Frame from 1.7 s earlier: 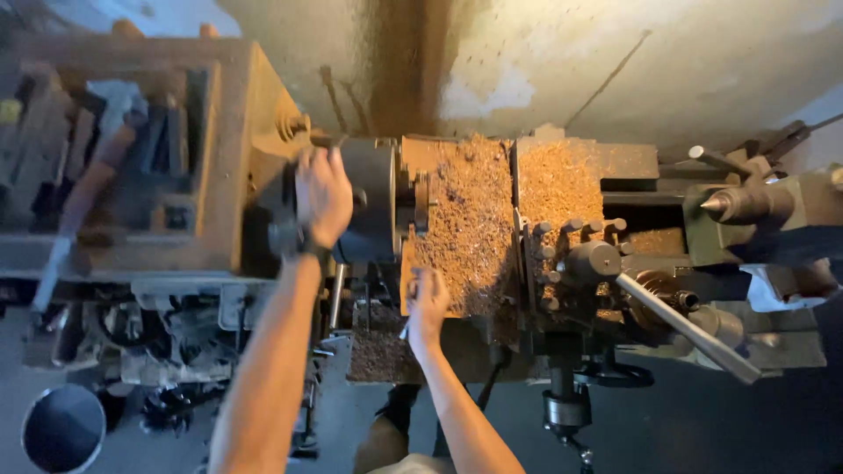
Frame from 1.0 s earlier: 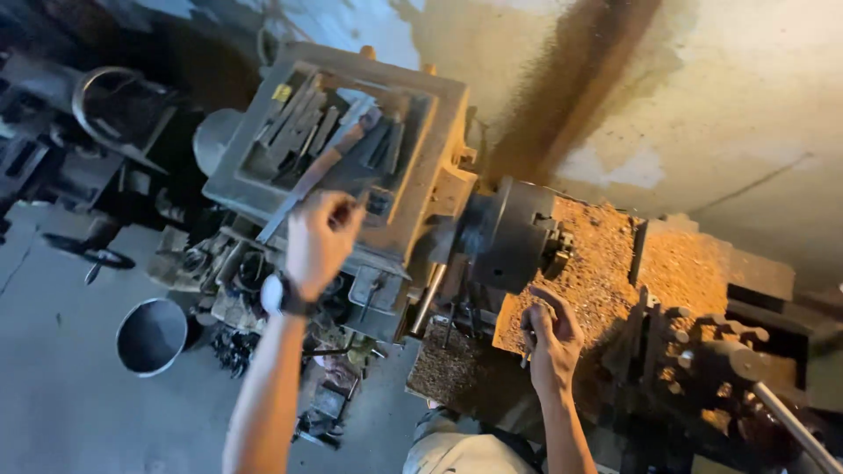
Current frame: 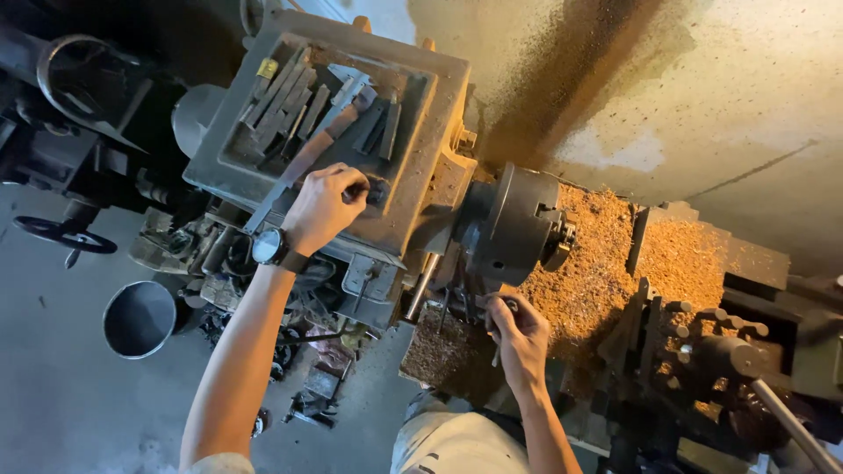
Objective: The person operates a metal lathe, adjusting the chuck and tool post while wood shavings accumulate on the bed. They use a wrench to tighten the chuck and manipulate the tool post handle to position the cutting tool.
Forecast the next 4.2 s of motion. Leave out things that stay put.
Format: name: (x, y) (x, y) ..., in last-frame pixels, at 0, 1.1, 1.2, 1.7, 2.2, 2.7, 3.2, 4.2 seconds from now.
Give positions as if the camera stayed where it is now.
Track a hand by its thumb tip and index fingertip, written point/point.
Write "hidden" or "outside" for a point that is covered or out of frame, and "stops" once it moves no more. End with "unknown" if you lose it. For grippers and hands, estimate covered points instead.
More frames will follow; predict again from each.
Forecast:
dark-handled screwdriver: (498, 329) (563, 322) (584, 324) (610, 267) (587, 257) (599, 224) (587, 241) (596, 225)
left hand: (362, 195)/(362, 188) (545, 319)/(550, 307) (552, 311)/(555, 299) (559, 263)/(563, 258) (566, 261)/(566, 256) (553, 259)/(556, 255) (553, 262)/(554, 262) (555, 257)/(565, 253)
right hand: (496, 303)/(490, 303) (550, 318)/(553, 315) (572, 313)/(572, 308) (657, 256)/(633, 281) (612, 255)/(584, 261) (623, 179)/(619, 212) (612, 223)/(591, 244) (624, 177)/(618, 208)

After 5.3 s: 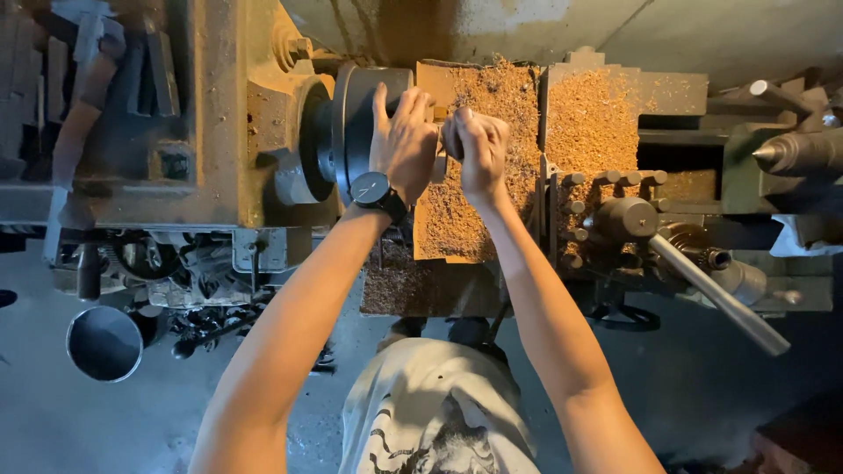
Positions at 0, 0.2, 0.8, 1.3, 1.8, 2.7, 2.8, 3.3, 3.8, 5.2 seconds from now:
dark-handled screwdriver: (450, 138) (450, 138) (450, 137) (455, 131) (454, 129) (459, 139) (457, 134) (461, 121) (457, 132) (461, 129)
right hand: (467, 114)/(468, 151) (466, 112)/(465, 154) (465, 111)/(464, 151) (472, 103)/(466, 134) (469, 102)/(467, 138) (472, 112)/(473, 154) (473, 107)/(473, 148) (479, 85)/(471, 119) (471, 107)/(470, 149) (478, 102)/(476, 142)

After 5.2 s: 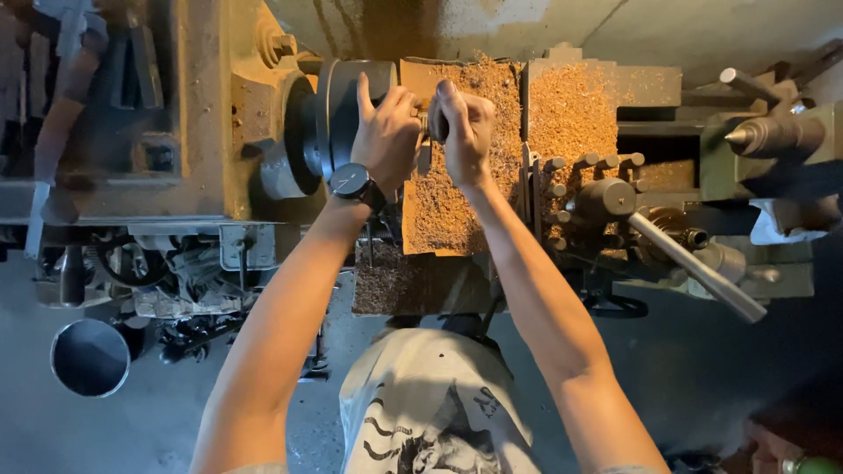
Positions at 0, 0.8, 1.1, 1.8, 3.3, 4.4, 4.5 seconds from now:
round metal lathe chuck: (346, 121) (374, 138) (363, 137) (355, 122) (361, 147) (355, 157) (362, 152)
dark-handled screwdriver: (436, 121) (474, 227) (465, 207) (423, 116) (395, 244) (414, 224) (404, 224)
left hand: (416, 135)/(418, 132) (361, 96)/(352, 81) (407, 127)/(401, 121) (422, 140)/(420, 133) (357, 57)/(333, 70) (333, 204)/(314, 186) (316, 204)/(292, 184)
right hand: (451, 93)/(452, 133) (462, 214)/(462, 227) (471, 185)/(471, 219) (428, 75)/(437, 128) (403, 199)/(402, 209) (422, 188)/(413, 216) (405, 183)/(404, 216)

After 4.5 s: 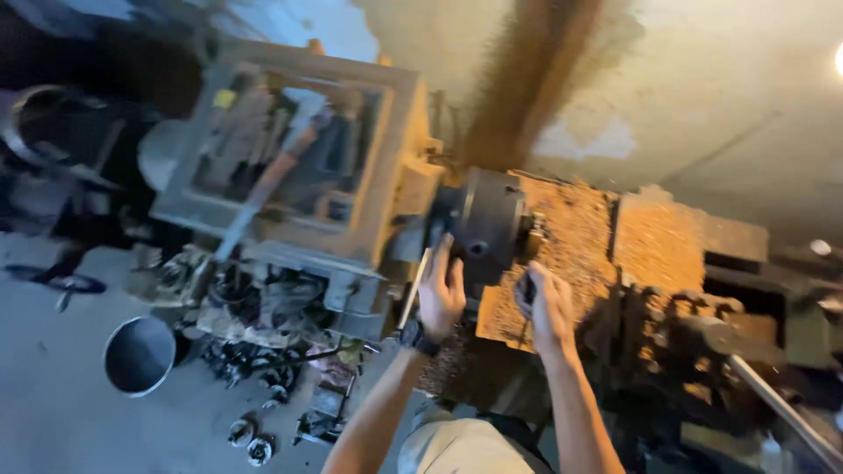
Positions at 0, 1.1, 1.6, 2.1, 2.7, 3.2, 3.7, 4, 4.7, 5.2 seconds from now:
dark-handled screwdriver: (526, 298) (474, 318) (470, 324) (472, 330) (517, 324) (597, 342) (588, 338) (583, 334) (576, 337) (644, 261)
left hand: (451, 260)/(439, 239) (314, 199)/(312, 193) (335, 210)/(338, 205) (333, 202)/(331, 197) (488, 306)/(486, 307) (552, 318)/(554, 316) (543, 315)/(547, 313) (547, 320)/(554, 319) (549, 317)/(549, 308) (563, 244)/(562, 238)
right hand: (535, 263)/(527, 291) (475, 283)/(471, 308) (470, 287)/(467, 313) (469, 294)/(464, 315) (499, 317)/(498, 305) (590, 330)/(585, 325) (572, 325)/(569, 320) (565, 325)/(562, 321) (560, 325)/(563, 320) (676, 241)/(647, 276)

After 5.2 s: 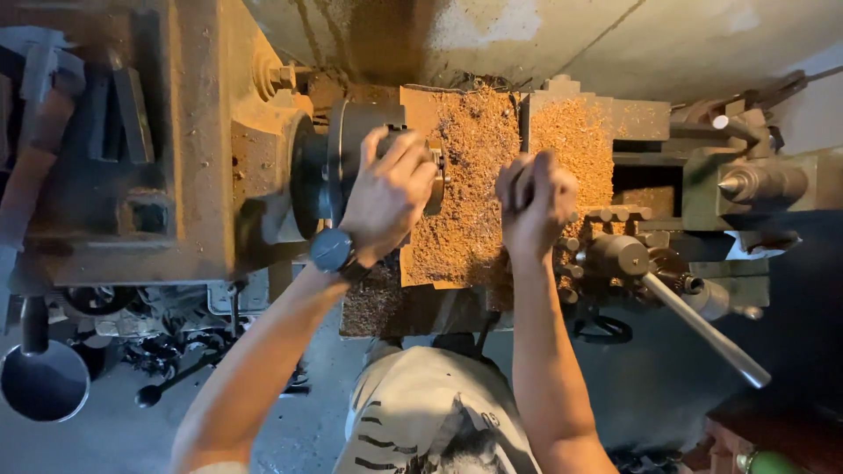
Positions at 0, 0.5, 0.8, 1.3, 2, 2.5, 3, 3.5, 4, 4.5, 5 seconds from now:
dark-handled screwdriver: (522, 188) (445, 138) (454, 120) (436, 110) (452, 135) (454, 134) (454, 133) (450, 132) (458, 121) (194, 241) (47, 218)
left hand: (433, 184)/(431, 176) (426, 179)/(428, 174) (427, 171)/(432, 164) (411, 169)/(410, 180) (417, 160)/(423, 159) (420, 155)/(416, 153) (418, 155)/(414, 150) (417, 157)/(416, 151) (415, 155)/(411, 148) (441, 150)/(433, 138) (420, 159)/(404, 146)
right hand: (551, 158)/(528, 204) (464, 100)/(454, 139) (481, 66)/(472, 107) (440, 33)/(447, 73) (478, 85)/(468, 129) (478, 82)/(465, 127) (479, 82)/(470, 126) (475, 85)/(462, 128) (494, 60)/(469, 106) (161, 250)/(191, 228) (58, 274)/(47, 250)

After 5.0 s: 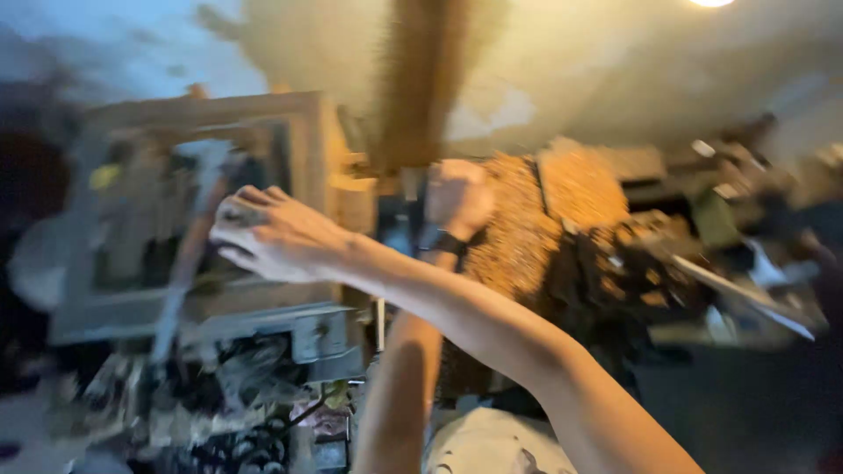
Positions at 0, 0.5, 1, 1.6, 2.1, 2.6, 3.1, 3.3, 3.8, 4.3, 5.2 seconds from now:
long steel tool post handle: (740, 296) (740, 296) (740, 296) (740, 296) (740, 296) (740, 296) (740, 296) (740, 296) (815, 342) (753, 284) (766, 331)
small black switch lever: (318, 333) (318, 333) (314, 339) (311, 345) (337, 349) (368, 355) stops
left hand: (490, 204)/(476, 194) (483, 205)/(461, 175) (363, 320)/(329, 317) (320, 333)/(305, 353) (384, 338)/(369, 324) (533, 342)/(526, 320) (558, 329)/(558, 309) (578, 333)/(567, 289) (605, 328)/(597, 287) (597, 329)/(582, 289) (588, 324)/(577, 282)
right hand: (234, 256)/(229, 237) (590, 360)/(583, 354) (569, 335)/(559, 333) (548, 350)/(539, 350) (550, 350)/(541, 349) (553, 348)/(544, 347) (653, 364)/(641, 354) (792, 422)/(777, 407) outside (771, 273)/(755, 256) outside/(803, 331)

